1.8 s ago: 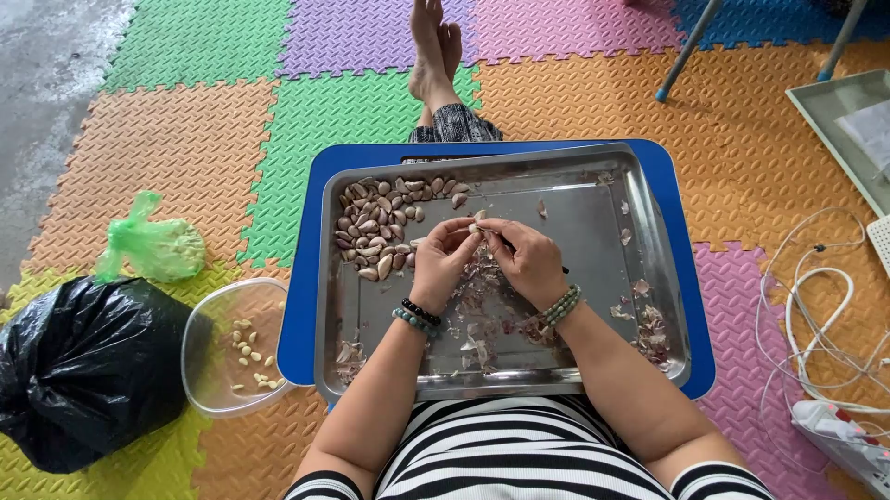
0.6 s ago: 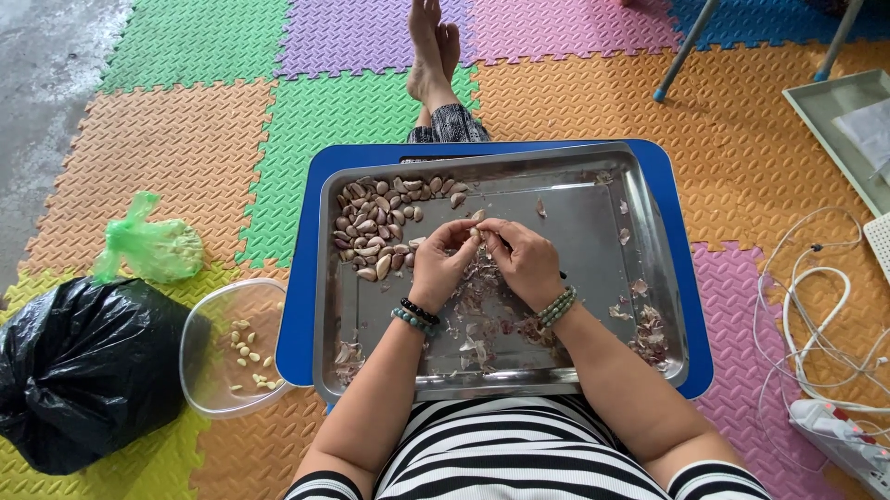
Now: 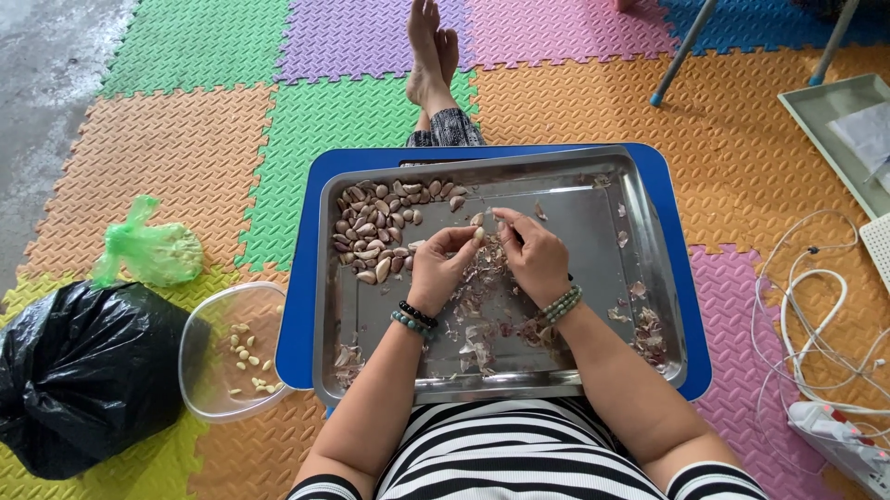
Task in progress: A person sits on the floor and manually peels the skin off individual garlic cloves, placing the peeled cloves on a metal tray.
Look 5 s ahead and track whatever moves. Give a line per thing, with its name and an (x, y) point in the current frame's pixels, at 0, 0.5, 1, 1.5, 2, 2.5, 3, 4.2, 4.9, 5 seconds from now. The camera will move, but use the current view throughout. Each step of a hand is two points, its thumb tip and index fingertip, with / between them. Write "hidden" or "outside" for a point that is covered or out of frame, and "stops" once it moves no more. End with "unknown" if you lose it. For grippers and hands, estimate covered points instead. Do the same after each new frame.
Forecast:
right hand: (505, 224)/(494, 212) (484, 238)/(477, 228) (494, 229)/(487, 224) (488, 233)/(478, 224) stops

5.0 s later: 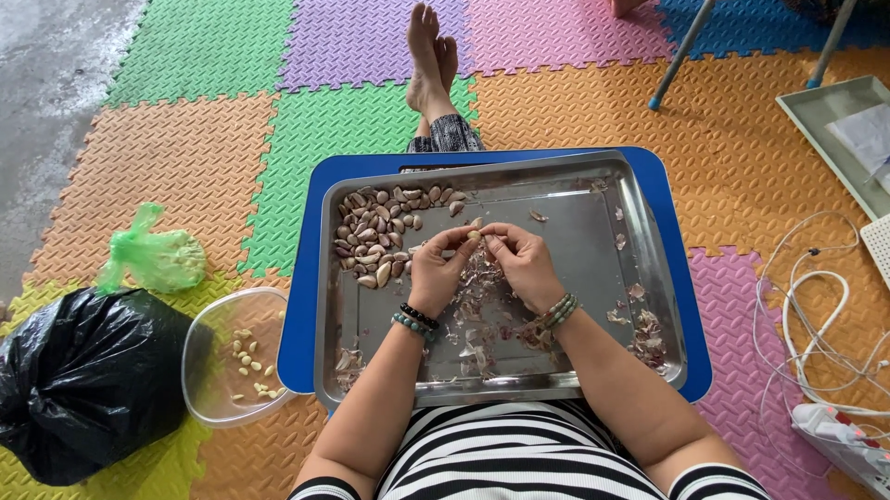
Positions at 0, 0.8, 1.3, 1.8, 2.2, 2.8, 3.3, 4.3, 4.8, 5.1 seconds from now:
right hand: (489, 235)/(481, 234) (487, 237)/(478, 234) (490, 235)/(482, 229) (492, 234)/(488, 215) (483, 234)/(476, 229) (495, 228)/(490, 222) (484, 244)/(475, 232) (502, 234)/(491, 222) (483, 243)/(477, 234) (483, 242)/(477, 235)

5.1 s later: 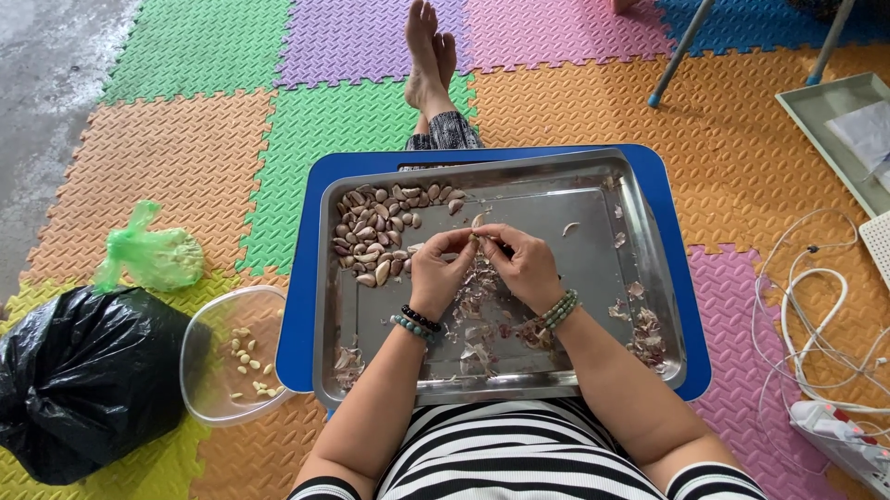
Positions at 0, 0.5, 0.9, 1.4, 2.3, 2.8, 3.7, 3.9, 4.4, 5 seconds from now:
small pale garlic clove: (473, 236) (476, 237) (408, 214) hidden hidden hidden hidden hidden hidden hidden
purple-skinned garlic clove: (455, 206) (455, 206) (455, 206) (455, 206) (456, 211) (465, 234) (470, 238) (469, 239) (469, 232) (456, 231)
small black-handled knife: (513, 256) (514, 254) (524, 240) (519, 259) (516, 243) hidden hidden hidden hidden hidden
left hand: (477, 241)/(471, 230) (480, 242)/(473, 231) (417, 222)/(409, 199) (232, 308)/(214, 299) (453, 220)/(456, 207) (460, 234)/(458, 222) (476, 242)/(468, 230) (477, 242)/(471, 232) (465, 237)/(468, 222) (466, 236)/(457, 221)
right hand: (481, 239)/(476, 232) (483, 237)/(478, 232) (499, 226)/(499, 221) (484, 247)/(479, 237) (491, 230)/(482, 222) (477, 241)/(468, 231) (483, 235)/(474, 229) (483, 234)/(475, 229) (489, 230)/(482, 226) (497, 229)/(488, 213)

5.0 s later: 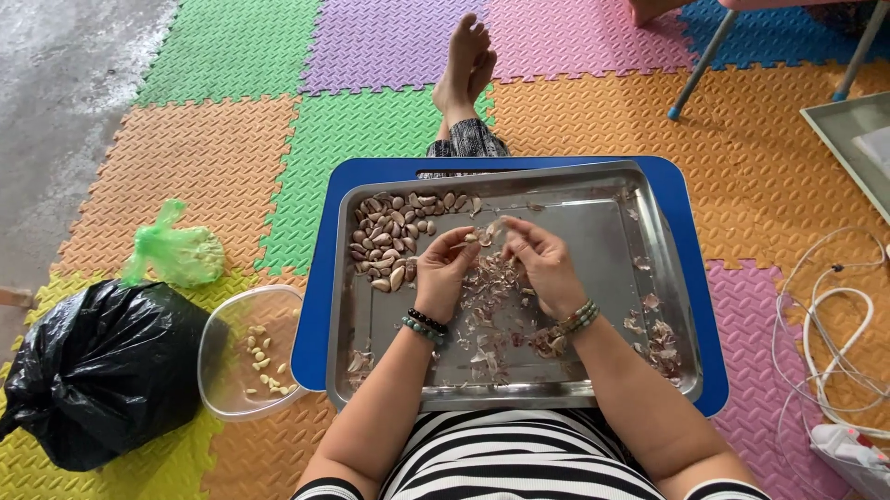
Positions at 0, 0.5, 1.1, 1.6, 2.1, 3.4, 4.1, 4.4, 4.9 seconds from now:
purple-skinned garlic clove: (471, 237) (483, 245) (483, 241) (486, 244) (485, 244) (491, 246) (492, 242) (471, 232) (484, 241)
left hand: (481, 243)/(472, 229) (491, 249)/(481, 235) (487, 248)/(483, 229) (492, 251)/(487, 236) (486, 253)/(478, 239) (488, 254)/(485, 244) (496, 252)/(489, 241) (471, 239)/(470, 229) (487, 250)/(477, 239)
right hand: (512, 237)/(503, 221) (501, 240)/(495, 236) (492, 245)/(489, 233) (502, 238)/(497, 233) (502, 247)/(496, 229) (501, 246)/(491, 242) (502, 238)/(498, 235) (522, 228)/(515, 222) (494, 249)/(488, 238)

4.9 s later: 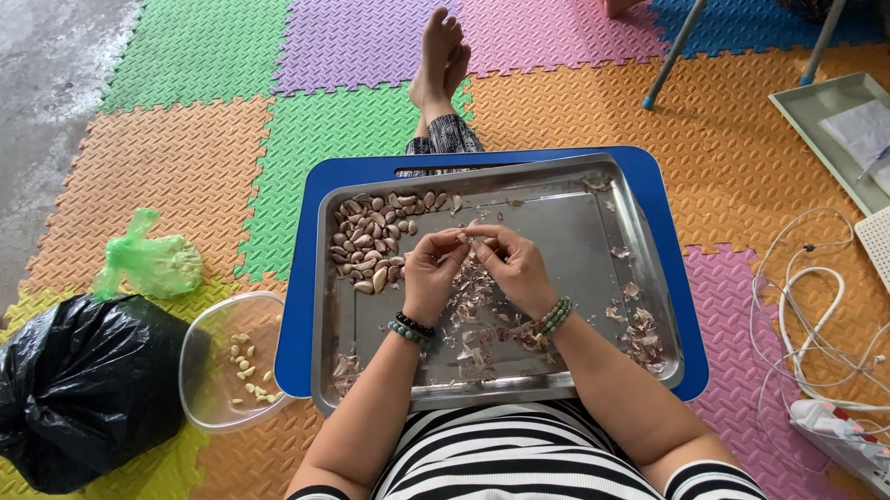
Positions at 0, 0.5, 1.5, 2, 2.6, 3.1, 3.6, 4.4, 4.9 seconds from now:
purple-skinned garlic clove: (464, 237) (465, 237) (464, 242) (466, 243) (466, 237) (467, 244) (466, 243) (444, 229) (461, 239)
left hand: (468, 247)/(458, 236) (465, 245)/(464, 233) (461, 246)/(467, 233) (463, 249)/(466, 236) (463, 244)/(463, 229) (465, 247)/(467, 229) (476, 250)/(461, 234) (434, 235)/(440, 224) (465, 245)/(459, 233)
right hand: (474, 245)/(467, 234) (477, 243)/(470, 233) (477, 245)/(468, 237) (476, 245)/(468, 239) (475, 240)/(470, 238) (479, 239)/(472, 239) (477, 238)/(471, 237) (500, 224)/(493, 221) (481, 236)/(485, 231)

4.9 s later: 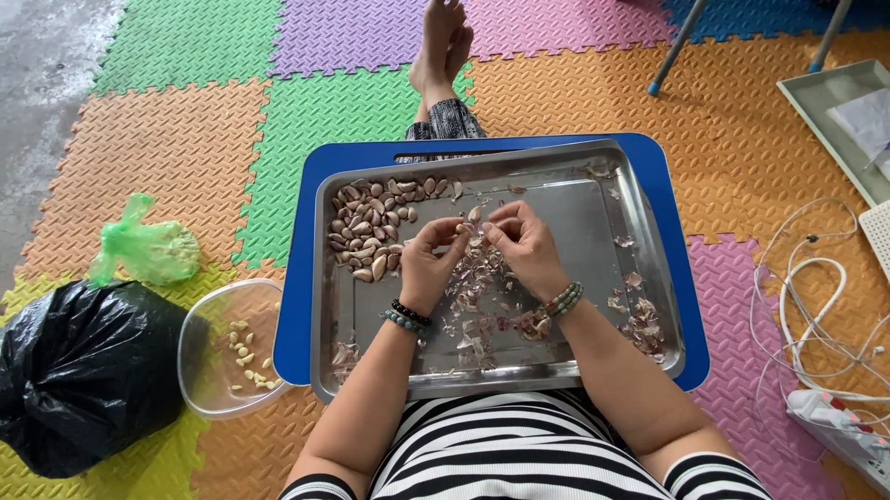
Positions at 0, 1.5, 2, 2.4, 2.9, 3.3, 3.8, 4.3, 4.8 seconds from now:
right hand: (483, 225)/(487, 219) (488, 226)/(477, 214) (496, 219)/(486, 214) (472, 238)/(467, 225) (473, 233)/(464, 226) (488, 223)/(478, 220) (478, 226)/(472, 222) (493, 219)/(488, 200) (481, 227)/(475, 224)

